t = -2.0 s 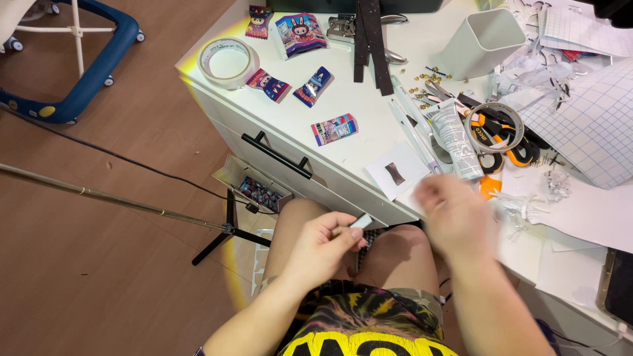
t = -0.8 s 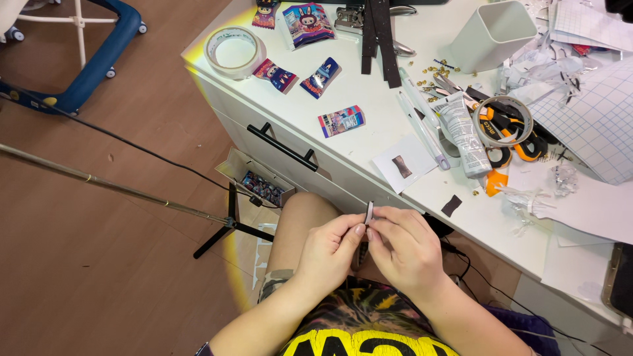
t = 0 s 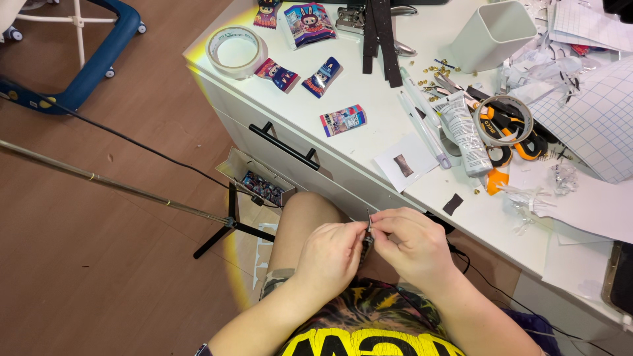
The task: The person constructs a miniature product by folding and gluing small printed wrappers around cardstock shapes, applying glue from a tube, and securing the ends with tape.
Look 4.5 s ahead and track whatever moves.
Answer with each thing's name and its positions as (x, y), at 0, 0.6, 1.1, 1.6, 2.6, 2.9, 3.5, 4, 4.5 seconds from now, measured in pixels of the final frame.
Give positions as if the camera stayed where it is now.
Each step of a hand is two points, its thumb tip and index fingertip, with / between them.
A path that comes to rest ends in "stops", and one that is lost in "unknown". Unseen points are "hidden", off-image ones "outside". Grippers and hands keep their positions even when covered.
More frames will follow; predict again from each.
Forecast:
small black cardstock piece: (369, 225) (374, 218) (389, 215) (409, 209) (374, 255) (364, 253) hidden hidden hidden
pink and blue printed wrapper sleeve: (343, 121) (343, 121) (343, 121) (353, 117) (346, 231) (353, 240) (348, 235) (350, 234) (376, 233)
left hand: (362, 237)/(365, 230) (358, 227)/(361, 223) (371, 210)/(379, 212) (356, 142)/(348, 114) (338, 227)/(331, 205) (347, 239)/(340, 215) (345, 234)/(332, 213) (342, 232)/(332, 211) (348, 241)/(348, 233)
right hand: (377, 226)/(376, 226) (404, 209)/(401, 208) (440, 200)/(438, 189) (420, 212)/(422, 210) (394, 266)/(396, 263) (372, 267)/(373, 256) (342, 272)/(352, 240) (350, 246)/(360, 243) (373, 253)/(365, 241)

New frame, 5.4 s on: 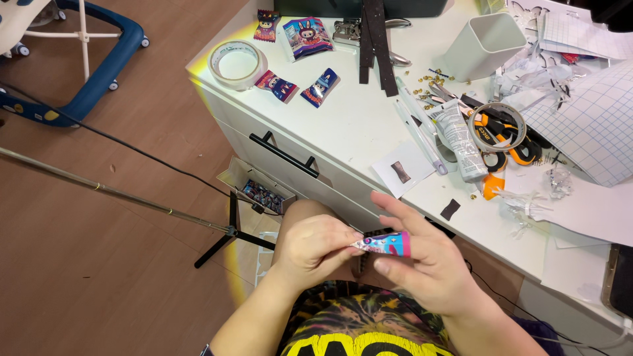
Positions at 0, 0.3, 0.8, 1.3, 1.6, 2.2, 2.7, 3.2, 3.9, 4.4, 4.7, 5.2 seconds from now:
pink and blue printed wrapper sleeve: (385, 243) (379, 257) (360, 272) (366, 270) (356, 263) (372, 254) (373, 245) (372, 254) (374, 257) (371, 263) (370, 262) (366, 237)
left hand: (358, 247)/(362, 238) (355, 255)/(356, 244) (344, 251)/(352, 247) (353, 256)/(362, 251) (345, 247)/(356, 245) (351, 254)/(354, 246) (355, 253)/(353, 244) (353, 246)/(354, 245) (358, 249)/(361, 252) (354, 244)/(360, 240) (355, 243)/(360, 242) (361, 266)/(371, 222)
right hand: (376, 268)/(358, 243) (375, 272)/(366, 259) (361, 283)/(365, 246) (361, 271)/(364, 254) (369, 305)/(378, 277) (365, 285)/(354, 247) (365, 279)/(351, 249) (356, 272)/(359, 236) (359, 266)/(371, 239) (355, 272)/(365, 249) (354, 268)/(365, 247) (361, 253)/(374, 230)

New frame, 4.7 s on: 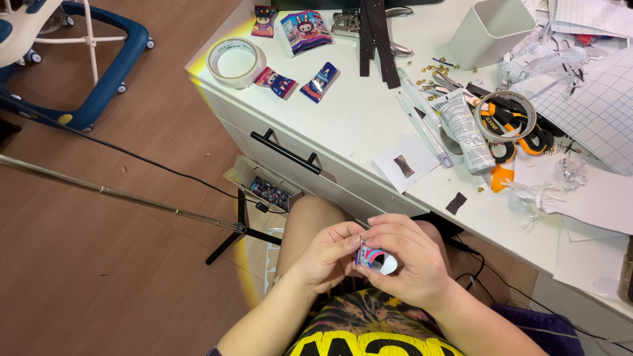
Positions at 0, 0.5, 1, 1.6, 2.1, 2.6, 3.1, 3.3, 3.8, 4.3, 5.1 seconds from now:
pink and blue printed wrapper sleeve: (374, 258) (369, 233) (352, 221) (335, 229) (342, 235) (355, 236) (359, 234) stops
silver glue tube: (466, 132) (466, 132) (460, 122) (506, 100) (486, 257) (470, 275) (477, 274) (474, 272) (474, 263) (474, 255) (477, 249)
left hand: (359, 238)/(364, 238) (363, 263)/(374, 217) (344, 230)/(360, 219) (343, 235)/(339, 214) (334, 230)/(332, 216) (341, 230)/(344, 221) (344, 231)/(348, 221) (347, 235)/(348, 221) (346, 236)/(353, 220) (358, 246)/(356, 224) (367, 255)/(364, 230)
right hand: (356, 264)/(367, 243) (364, 250)/(377, 225) (456, 155)/(480, 134) (508, 126)/(512, 116) (453, 253)/(461, 228) (413, 258)/(430, 243) (423, 247)/(432, 242) (416, 249)/(431, 246) (414, 245)/(428, 237) (417, 234)/(422, 227) (419, 226)/(423, 222)

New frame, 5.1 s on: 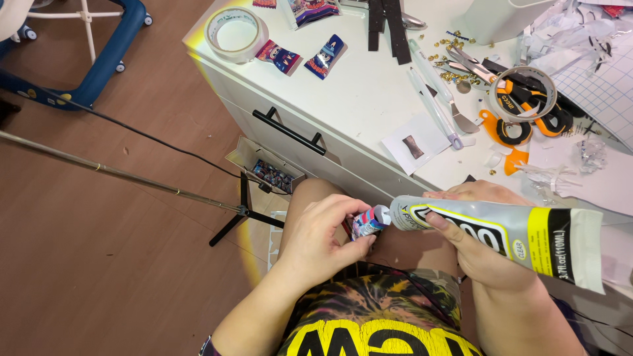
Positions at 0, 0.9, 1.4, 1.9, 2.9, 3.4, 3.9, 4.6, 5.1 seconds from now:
pink and blue printed wrapper sleeve: (368, 222) (365, 218) (361, 211) (367, 211) (374, 206) (379, 205) (379, 205) (382, 220) (376, 211)
silver glue tube: (494, 234) (492, 251) (489, 264) (499, 253) (490, 230) (487, 233) (480, 232) (503, 238) (505, 237)
left hand: (373, 239)/(371, 214) (372, 227)/(367, 204) (368, 211)/(357, 198) (364, 205)/(359, 200) (362, 200)/(361, 196) (360, 202)/(365, 197) (366, 206)/(366, 196) (388, 238)/(381, 210) (372, 220)/(369, 200)
right hand: (428, 209)/(433, 205) (420, 221)/(439, 210) (411, 227)/(409, 216) (422, 222)/(439, 216) (424, 204)/(424, 198) (430, 205)/(431, 200) (432, 203)/(432, 186) (430, 200)/(441, 199) (430, 216)/(443, 220)

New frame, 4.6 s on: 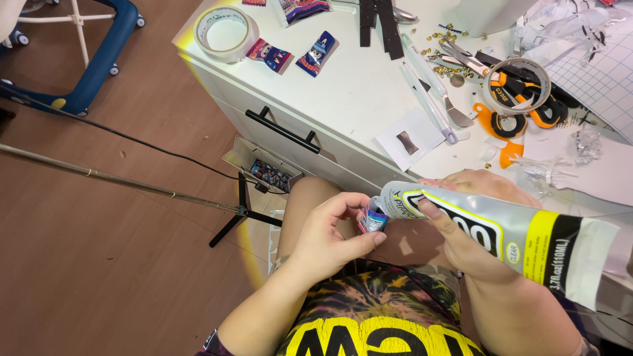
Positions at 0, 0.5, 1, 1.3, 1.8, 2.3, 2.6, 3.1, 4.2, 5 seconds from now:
pink and blue printed wrapper sleeve: (374, 218) (367, 209) (378, 207) (374, 206) (371, 196) (371, 191) (339, 150) (345, 72) (338, 70) (338, 70)
silver glue tube: (494, 232) (496, 231) (503, 234) (509, 226) (491, 183) (493, 152) (551, 165) (609, 148) (473, 111) (481, 126)
white-backed printed wrapper with black insert: (409, 139) (409, 139) (409, 139) (409, 139) (409, 139) (409, 139) (409, 139) (409, 139) (389, 140) (386, 158)
left hand: (381, 236)/(374, 208) (365, 218)/(361, 198) (367, 208)/(366, 197) (381, 221)/(370, 194) (366, 202)/(362, 187) (364, 199)/(362, 185) (340, 163)/(336, 139) (347, 90)/(336, 65) (364, 143)/(370, 139) (353, 185)/(366, 149)
right hand: (421, 197)/(432, 196) (422, 213)/(435, 216) (433, 193)/(430, 194) (437, 188)/(445, 189) (428, 185)/(450, 175) (457, 153)/(487, 111) (542, 174)/(514, 169) (589, 145)/(601, 137) (467, 136)/(479, 105) (386, 199)/(390, 193)

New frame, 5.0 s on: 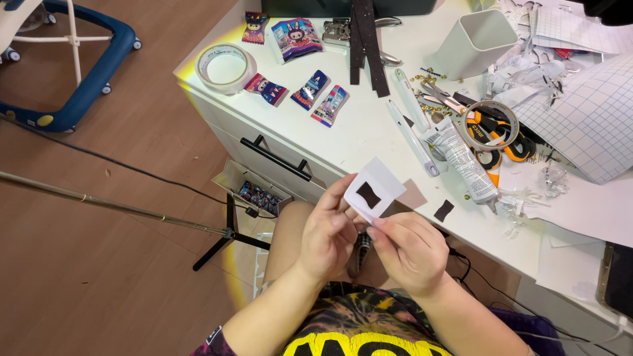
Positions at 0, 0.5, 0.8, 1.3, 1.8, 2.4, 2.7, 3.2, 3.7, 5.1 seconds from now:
white-backed printed wrapper with black insert: (374, 190) (360, 205) (364, 213) (368, 219) (368, 212) (363, 212) (362, 214) (365, 219) (354, 203) (368, 207)
left hand: (343, 214)/(356, 180) (346, 228)/(349, 194) (348, 230)/(352, 203) (351, 232)/(362, 211) (351, 217)/(362, 206) (338, 205)/(347, 196) (350, 210)/(351, 201) (350, 212)/(346, 200) (333, 208)/(340, 195) (364, 239)/(369, 219)
right hand: (374, 229)/(378, 223) (365, 243)/(366, 237) (363, 236)/(355, 233) (369, 234)/(354, 227) (371, 233)/(356, 222) (333, 227)/(342, 220) (340, 234)/(349, 231) (341, 238)/(347, 223) (382, 224)/(392, 210) (372, 230)/(376, 229)

